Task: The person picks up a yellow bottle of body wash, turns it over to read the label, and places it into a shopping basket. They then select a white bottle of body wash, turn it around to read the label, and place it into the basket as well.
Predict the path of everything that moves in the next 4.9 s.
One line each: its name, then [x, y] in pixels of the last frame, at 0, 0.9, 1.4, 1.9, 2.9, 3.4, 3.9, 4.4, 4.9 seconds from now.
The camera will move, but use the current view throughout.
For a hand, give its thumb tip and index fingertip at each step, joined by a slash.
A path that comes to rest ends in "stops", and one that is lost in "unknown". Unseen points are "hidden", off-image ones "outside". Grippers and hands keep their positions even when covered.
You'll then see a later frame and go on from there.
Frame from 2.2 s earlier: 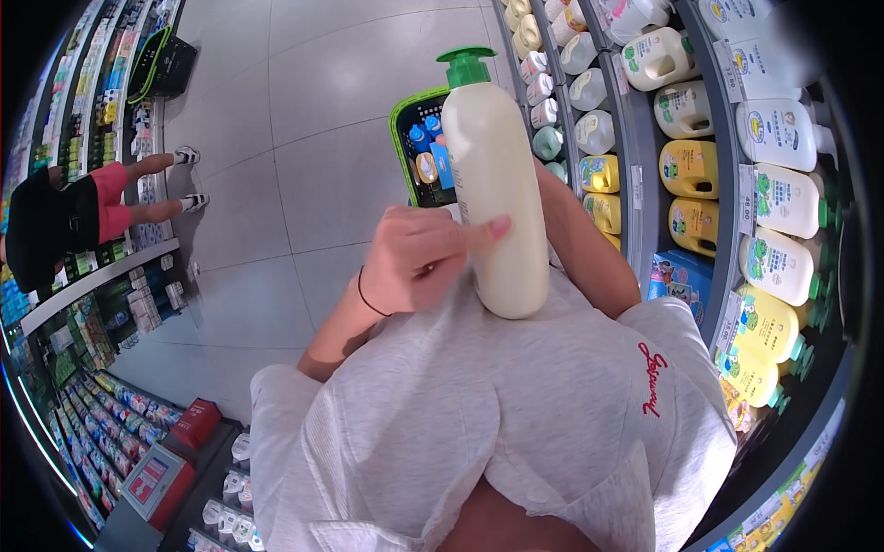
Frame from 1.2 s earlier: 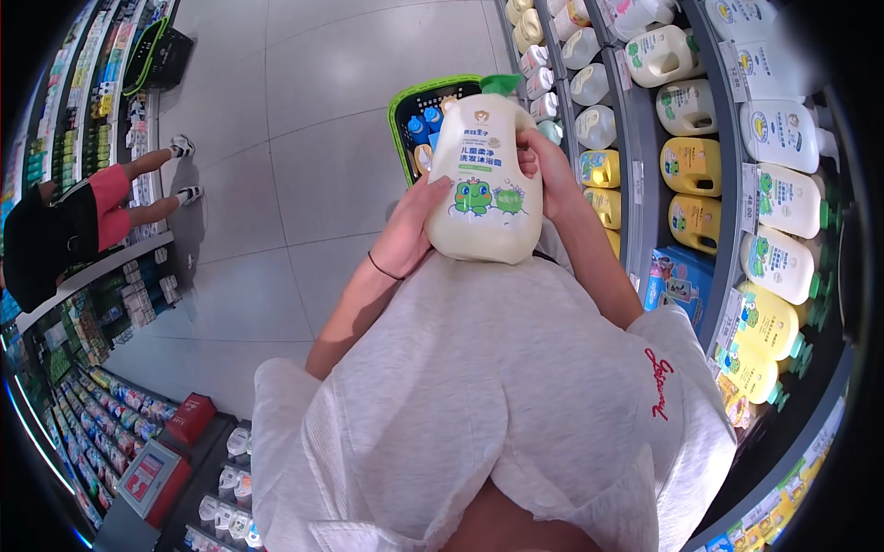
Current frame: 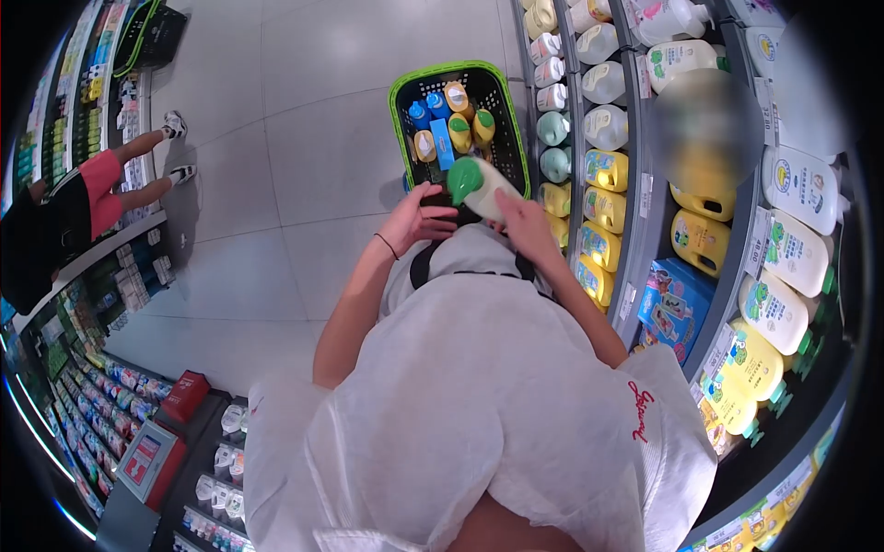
cream body wash bottle with green pump: [486, 189] [425, 183] [421, 170] [430, 176] [421, 105] stops
black shopping basket with green rim: [456, 134] [456, 134] [456, 134] [456, 134] [433, 146] [454, 164] [463, 166] [462, 150] [457, 133]
left hand: [425, 184]/[444, 193] [437, 181]/[426, 171] [446, 176]/[424, 171] [447, 176]/[429, 171] [409, 191]/[401, 180] [411, 188]/[403, 191] [422, 199]/[412, 201] [419, 194]/[410, 193] [407, 174]/[398, 173]
right hand: [496, 193]/[495, 223] [436, 219]/[439, 211] [434, 210]/[439, 206] [434, 204]/[440, 202] [436, 202]/[440, 196] [502, 148]/[501, 145] [506, 161]/[514, 162] [506, 162]/[513, 160] [499, 152]/[507, 149]

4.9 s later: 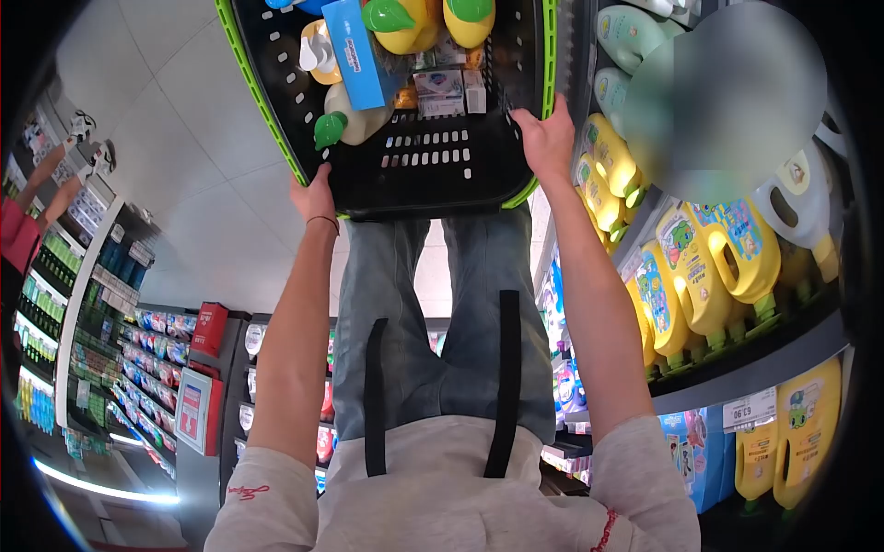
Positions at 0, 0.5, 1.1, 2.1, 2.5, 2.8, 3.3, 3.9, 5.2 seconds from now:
black shopping basket with green rim: [403, 86] [388, 45] outside outside stops
left hand: [327, 163]/[314, 157] [308, 135]/[294, 130] [308, 123]/[262, 131] [201, 274]/[213, 262] [255, 366]/[264, 346] [266, 342]/[268, 323] [197, 307]/[208, 280] unknown
right hand: [519, 111]/[538, 96] [515, 70]/[538, 61] [534, 65]/[581, 45] unknown

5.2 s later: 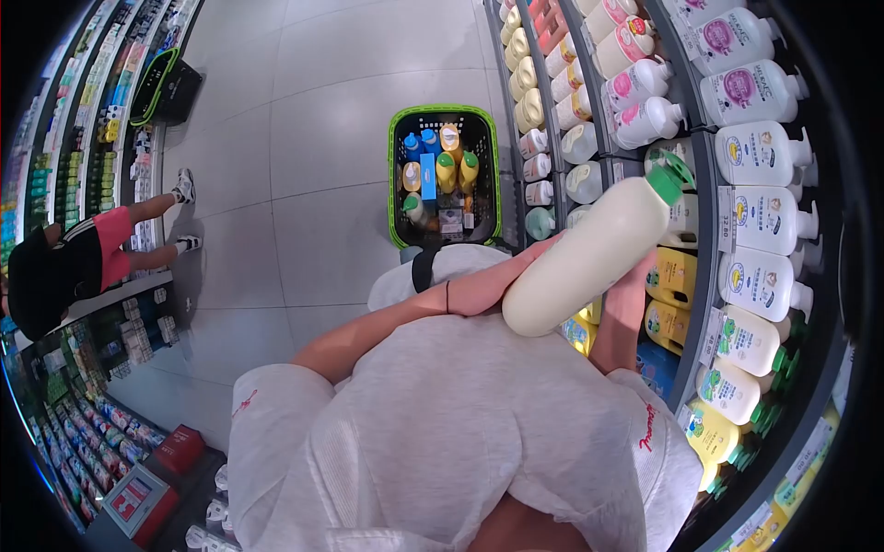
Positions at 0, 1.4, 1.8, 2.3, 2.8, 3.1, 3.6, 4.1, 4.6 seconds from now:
cream body wash bottle with green pump: [591, 253] [599, 267] [599, 265] [598, 264] [590, 261] [557, 247] [534, 239] [500, 239] [461, 240]
left hand: [547, 260]/[568, 241] [539, 298]/[566, 266] [535, 294]/[561, 267] [535, 292]/[560, 259] [535, 294]/[552, 250] [532, 256]/[540, 234] [492, 208]/[539, 215] [460, 203]/[513, 211] [434, 209]/[486, 216]
right hand: [648, 227]/[620, 195] [571, 205]/[571, 218] [562, 207]/[571, 226] [561, 209]/[570, 226] [559, 201]/[565, 215] [573, 194]/[556, 186] [576, 188]/[578, 164] [548, 192]/[547, 172] [506, 195]/[514, 171]

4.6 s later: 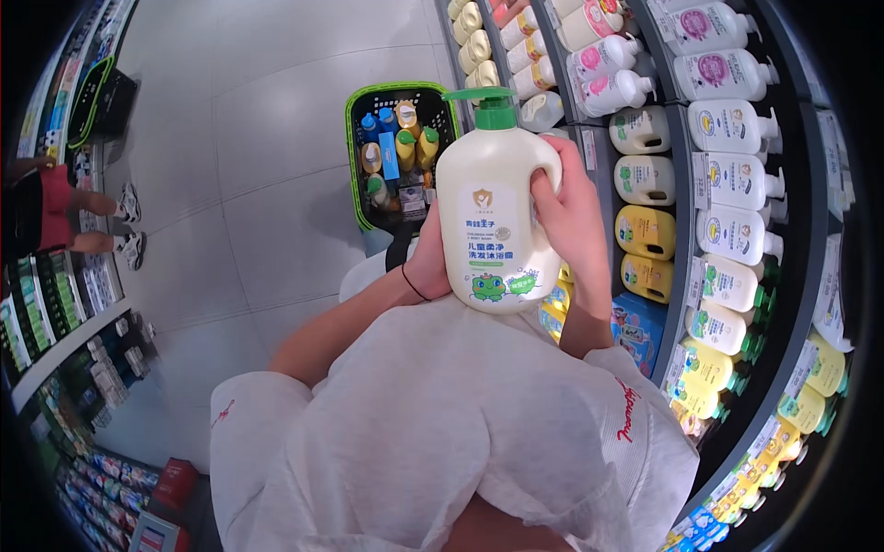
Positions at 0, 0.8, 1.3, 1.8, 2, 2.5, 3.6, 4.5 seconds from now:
cream body wash bottle with green pump: [497, 217] [710, 248] [644, 217] [635, 200] [639, 197] [640, 195] [646, 196] [622, 199]
left hand: [452, 187]/[504, 190] [554, 298]/[577, 250] [529, 257]/[535, 242] [499, 204]/[500, 202] [506, 201]/[505, 200] [500, 190]/[501, 183] [534, 159]/[541, 143] [542, 172]/[544, 149]
right hand: [534, 169]/[537, 146] [751, 217]/[750, 191] [609, 158]/[603, 161] [599, 133]/[597, 140] [602, 131]/[602, 138] [604, 126]/[602, 134] [603, 138]/[598, 146] [599, 116]/[591, 114]

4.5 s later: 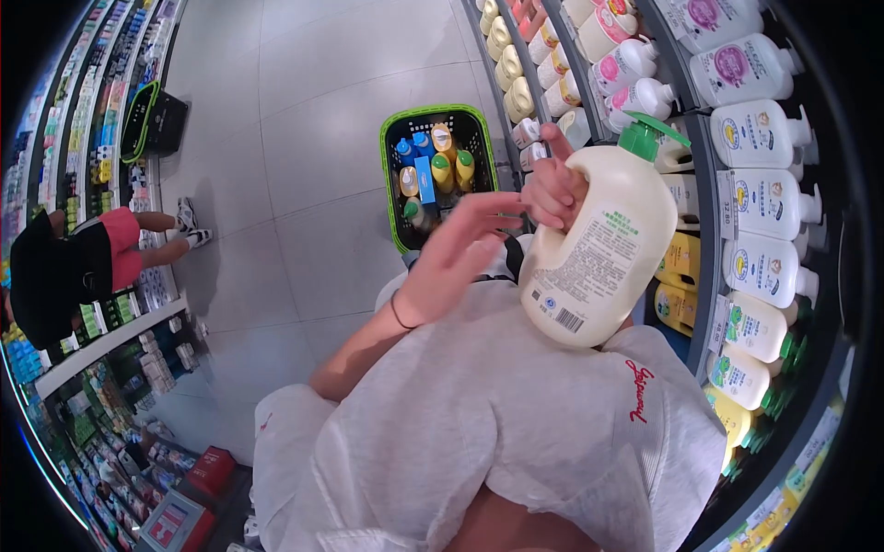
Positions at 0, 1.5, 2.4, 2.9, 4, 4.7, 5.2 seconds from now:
cream body wash bottle with green pump: [599, 243] [453, 197] stops
white pump bottle with pink label: [637, 105] [637, 105] [637, 105] [637, 105] [637, 108] [606, 142] [643, 208]
left hand: [485, 226]/[501, 195] [437, 195]/[442, 196] [380, 243]/[392, 246] [356, 240]/[362, 243] [397, 336]/[400, 333] [383, 296]/[386, 291] [379, 297]/[381, 292]
right hand: [570, 148]/[562, 146] [465, 200]/[463, 191] [510, 238]/[506, 237] [622, 181]/[626, 170] [649, 110]/[655, 108] [616, 142]/[621, 122] [681, 137]/[663, 160]

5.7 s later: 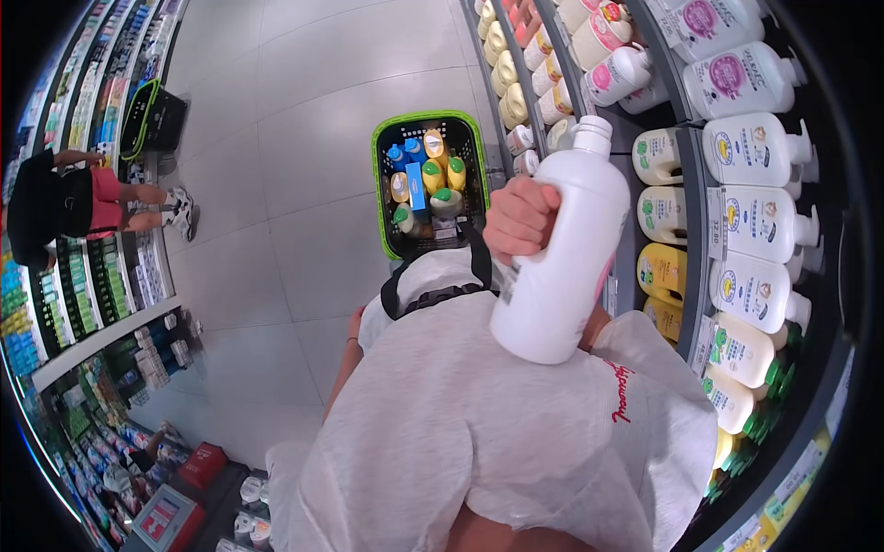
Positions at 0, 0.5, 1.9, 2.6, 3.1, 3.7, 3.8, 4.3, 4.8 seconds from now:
white pump bottle with pink label: [559, 251] [516, 264] [480, 258] [460, 256] [452, 257] [453, 254] [453, 252] [447, 252] [444, 250]
left hand: [368, 307]/[372, 304] [362, 292]/[367, 290] [367, 298]/[372, 295] [368, 288]/[373, 283] [384, 235]/[395, 220] [439, 295]/[424, 222] stops
right hand: [569, 192]/[567, 218] [510, 200]/[520, 225] [464, 198]/[462, 216] [459, 195]/[441, 207] [454, 201]/[435, 212] stops

